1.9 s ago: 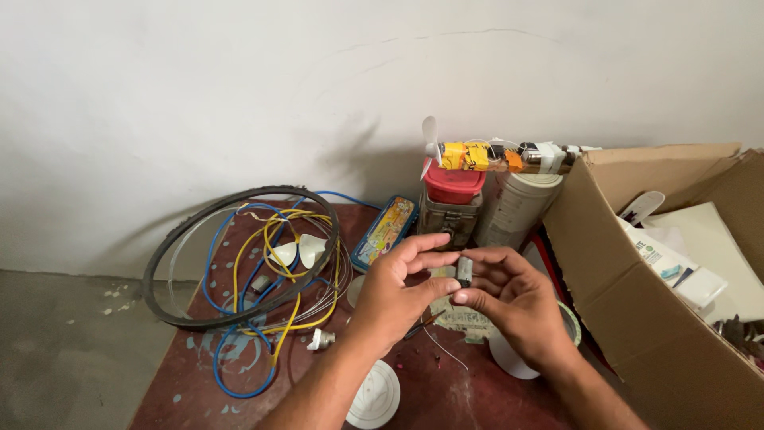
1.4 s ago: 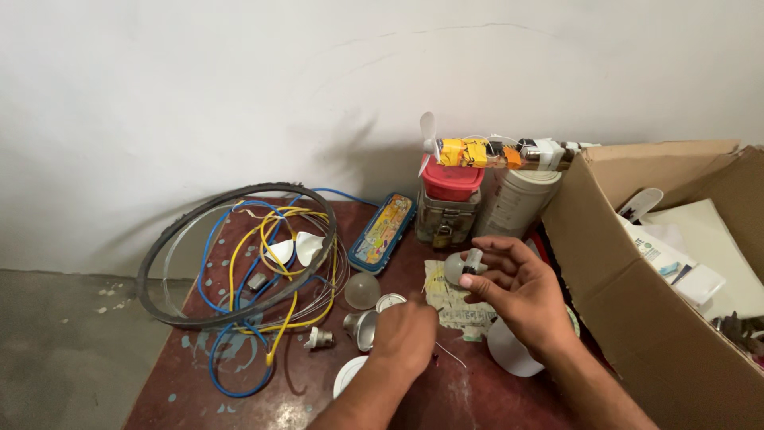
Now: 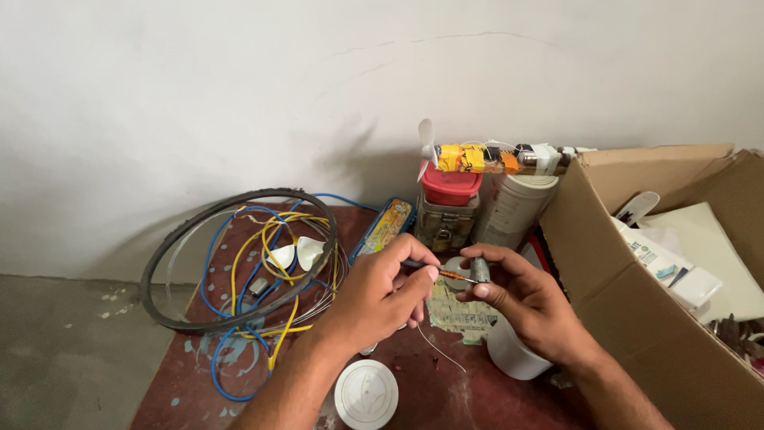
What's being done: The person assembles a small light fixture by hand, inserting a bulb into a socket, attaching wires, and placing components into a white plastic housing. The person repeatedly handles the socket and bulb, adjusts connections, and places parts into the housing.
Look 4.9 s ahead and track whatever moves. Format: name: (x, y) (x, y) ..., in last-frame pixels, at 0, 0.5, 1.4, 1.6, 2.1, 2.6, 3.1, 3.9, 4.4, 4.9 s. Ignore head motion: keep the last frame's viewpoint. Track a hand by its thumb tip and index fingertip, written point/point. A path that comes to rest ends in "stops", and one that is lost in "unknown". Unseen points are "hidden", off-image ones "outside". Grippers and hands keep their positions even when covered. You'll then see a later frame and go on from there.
small grey metal motor: (480, 271) (479, 270) (474, 290) (473, 288) (477, 287) (477, 286) (479, 284) (485, 276) stops
small black and orange screwdriver: (443, 272) (443, 272) (444, 288) (433, 282) (428, 279) (430, 277) (431, 277) (454, 280) stops
left hand: (435, 274)/(433, 273) (439, 275)/(431, 272) (455, 305)/(461, 278) (454, 297)/(453, 282) (455, 292)/(454, 286) (454, 287)/(454, 285) (456, 284)/(453, 281) (459, 280)/(458, 276) (462, 277)/(457, 272) (465, 275)/(457, 270)
right hand: (479, 292)/(466, 257) (479, 291)/(468, 253) (471, 309)/(454, 275) (475, 307)/(457, 271) (479, 309)/(464, 270) (476, 310)/(465, 271) (474, 308)/(467, 267) (477, 297)/(477, 258) (477, 293)/(477, 252) (491, 291)/(478, 247)

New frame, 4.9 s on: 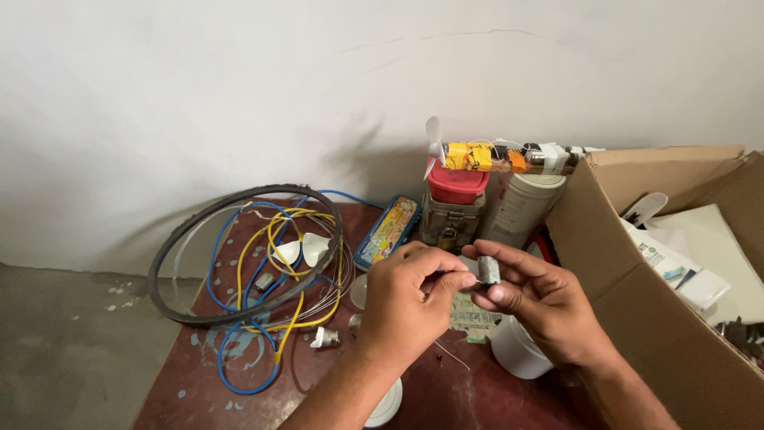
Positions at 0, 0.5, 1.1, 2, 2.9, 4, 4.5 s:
small grey metal motor: (488, 270) (483, 269) (477, 277) (484, 270) (481, 276) (277, 262) (276, 272)
small black and orange screwdriver: (461, 281) (449, 271) (436, 260) (443, 260) (434, 333) (433, 340) (433, 340)
left hand: (470, 274)/(462, 270) (465, 273)/(461, 270) (431, 257)/(428, 256) (459, 267)/(454, 260) (425, 324)/(416, 313) (277, 269)/(271, 259) (261, 254)/(260, 248)
right hand: (495, 291)/(482, 246) (485, 285)/(477, 250) (486, 287)/(473, 257) (510, 277)/(478, 249) (492, 260)/(469, 273) (506, 274)/(511, 260) (524, 289)/(534, 272)

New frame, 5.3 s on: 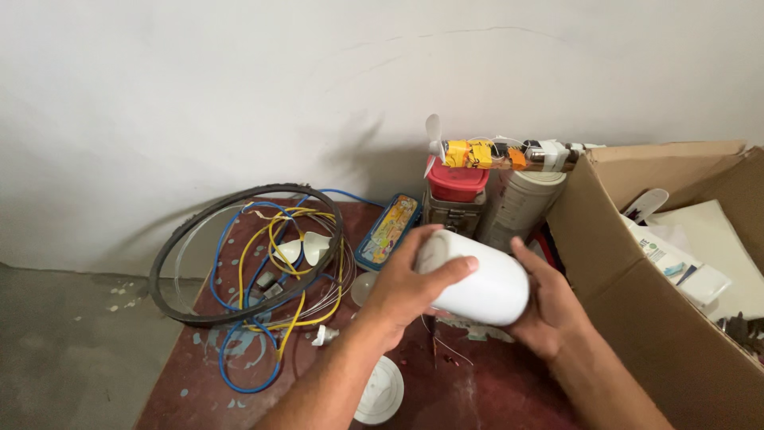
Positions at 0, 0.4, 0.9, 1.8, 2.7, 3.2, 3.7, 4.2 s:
white plastic jar: (474, 278) (433, 275) (443, 289) (356, 253) (358, 253) (362, 265) (360, 259) (358, 257)
coiled black cable with orange end: hidden hidden (493, 291) (592, 244) (592, 235) (581, 262) (528, 293) (516, 365)
left hand: (466, 267)/(443, 235) (393, 246)/(430, 259) (409, 253)/(446, 280) (322, 232)/(354, 248) (325, 223)/(358, 246) (335, 229)/(360, 258) (330, 224)/(359, 253) (327, 223)/(356, 251)
right hand: (518, 244)/(487, 254) (474, 275)/(461, 251) (479, 307)/(460, 263) (640, 218)/(600, 227) (632, 195)/(602, 201) (619, 200)/(607, 203) (532, 245)/(533, 241) (484, 341)/(498, 304)

